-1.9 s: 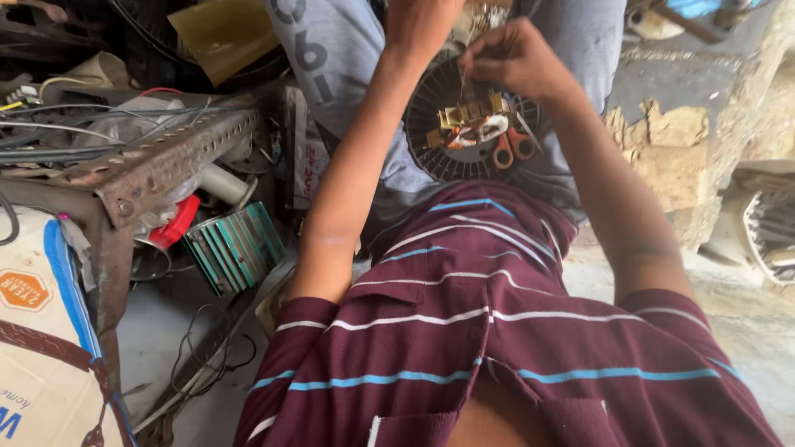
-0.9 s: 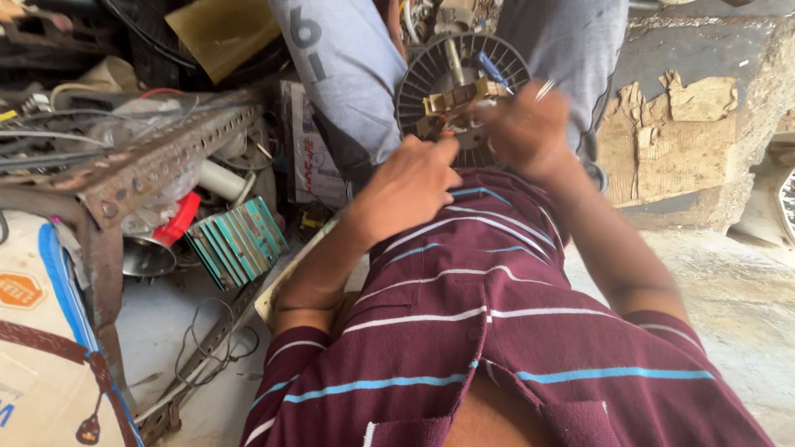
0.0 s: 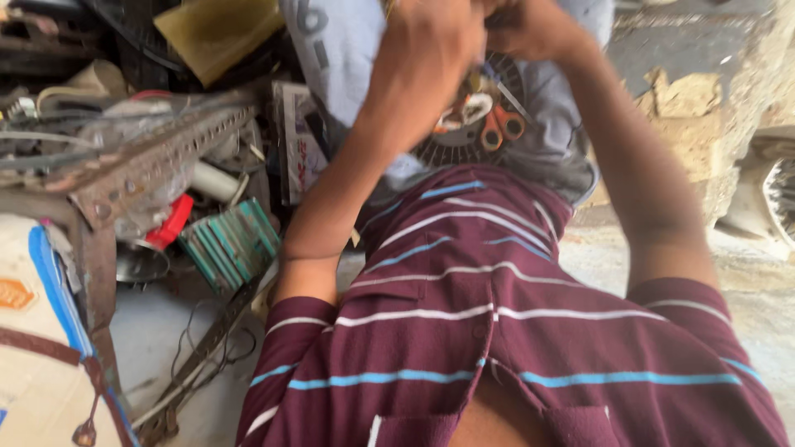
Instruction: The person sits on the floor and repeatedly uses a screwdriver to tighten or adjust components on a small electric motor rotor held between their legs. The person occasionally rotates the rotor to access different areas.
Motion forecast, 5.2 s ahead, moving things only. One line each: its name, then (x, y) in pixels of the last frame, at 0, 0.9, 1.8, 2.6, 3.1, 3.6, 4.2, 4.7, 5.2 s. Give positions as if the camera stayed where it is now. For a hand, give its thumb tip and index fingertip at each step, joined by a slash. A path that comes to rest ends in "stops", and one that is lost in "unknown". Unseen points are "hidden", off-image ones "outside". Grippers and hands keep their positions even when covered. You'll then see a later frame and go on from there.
thin copper wire: hidden hidden hidden hidden hidden hidden hidden (470, 74) (417, 76)
left hand: (461, 93)/(454, 84) (464, 40)/(454, 31) (475, 31)/(467, 30) unknown
right hand: (465, 48)/(458, 37) (459, 37)/(453, 27) (463, 33)/(464, 6) (461, 23)/(475, 1) (470, 137)/(458, 118) (463, 39)/(460, 28) (460, 138)/(463, 118) (463, 53)/(459, 45) (473, 41)/(474, 40)

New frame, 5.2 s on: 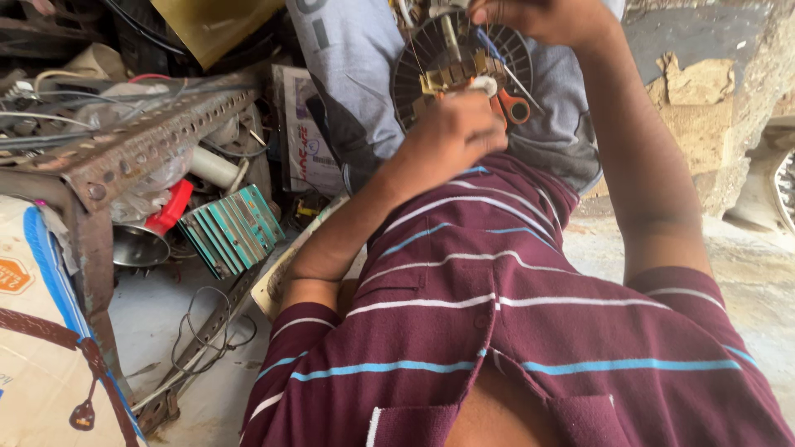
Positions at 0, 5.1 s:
left hand: (502, 146)/(493, 140) (458, 155)/(448, 154)
right hand: (478, 19)/(479, 19) (496, 61)/(500, 63)

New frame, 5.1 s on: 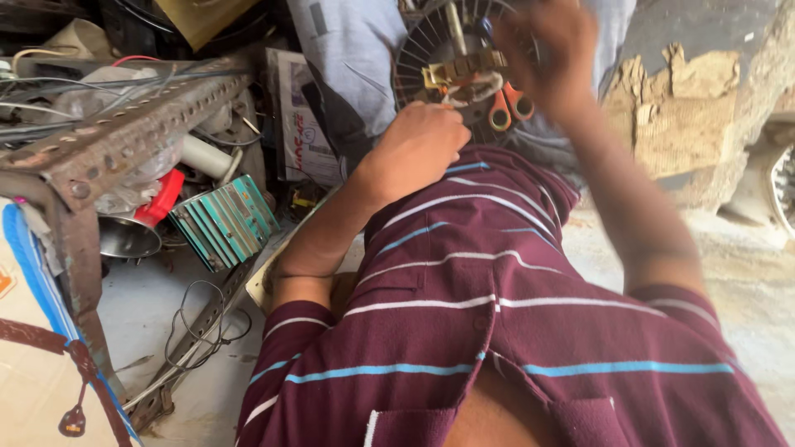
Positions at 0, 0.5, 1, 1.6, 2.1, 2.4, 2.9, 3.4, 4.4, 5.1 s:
small electric motor rotor with shaft and windings: (465, 77) (461, 76) (462, 76) (453, 87) (464, 57) (466, 46) (473, 50) (474, 61) (471, 54) (463, 69)
left hand: (457, 147)/(447, 146) (463, 13)/(451, 7) (447, 24)/(435, 16) outside (445, 32)/(452, 20) (433, 33)/(450, 19) (442, 44)/(456, 38) (461, 50)/(464, 37) (456, 46)/(465, 43) (435, 12)/outside
right hand: (499, 50)/(503, 52) (474, 90)/(487, 63) (468, 109)/(465, 92) (456, 102)/(473, 55) (491, 44)/(485, 34) (491, 28)/(484, 23) (502, 22)/(489, 31) (501, 27)/(501, 52) (495, 21)/(495, 42) outside/(467, 22)

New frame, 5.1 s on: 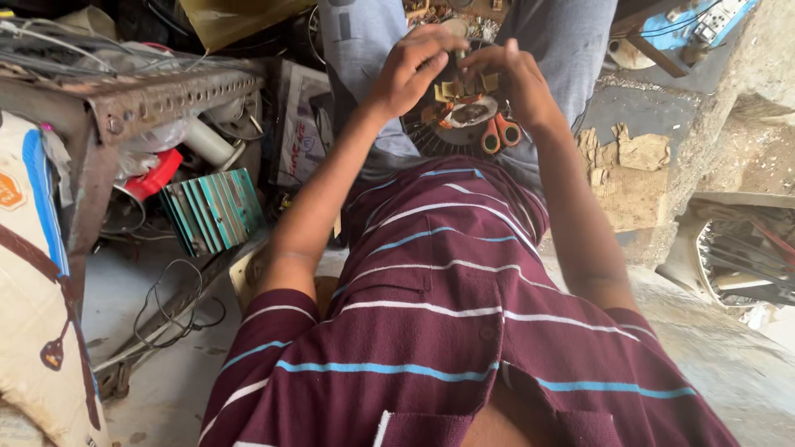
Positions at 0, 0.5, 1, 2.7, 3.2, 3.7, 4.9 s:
thin copper wire: hidden (447, 61) (462, 73) hidden hidden hidden hidden
right hand: (512, 43)/(468, 70) (471, 50)/(452, 67) (478, 48)/(474, 42) (467, 136)/(464, 124) (462, 147)/(463, 128) (476, 65)/(473, 63) unknown

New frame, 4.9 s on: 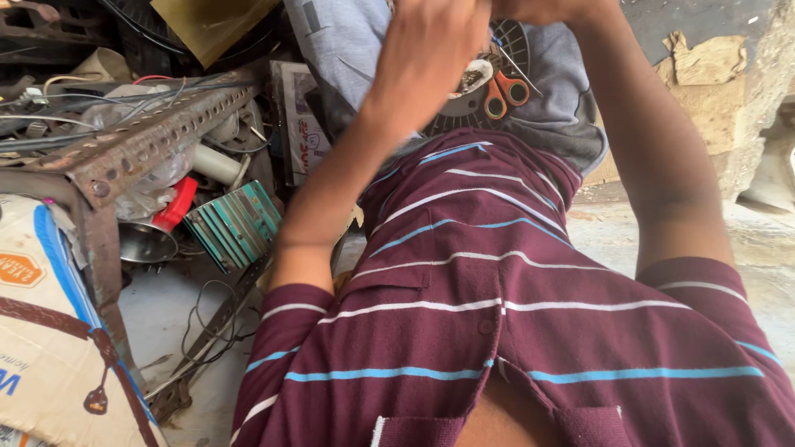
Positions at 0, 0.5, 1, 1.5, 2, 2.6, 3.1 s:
small electric motor rotor with shaft and windings: (472, 75) (456, 67) (477, 69) (456, 63) (453, 66) (458, 62) (467, 71)

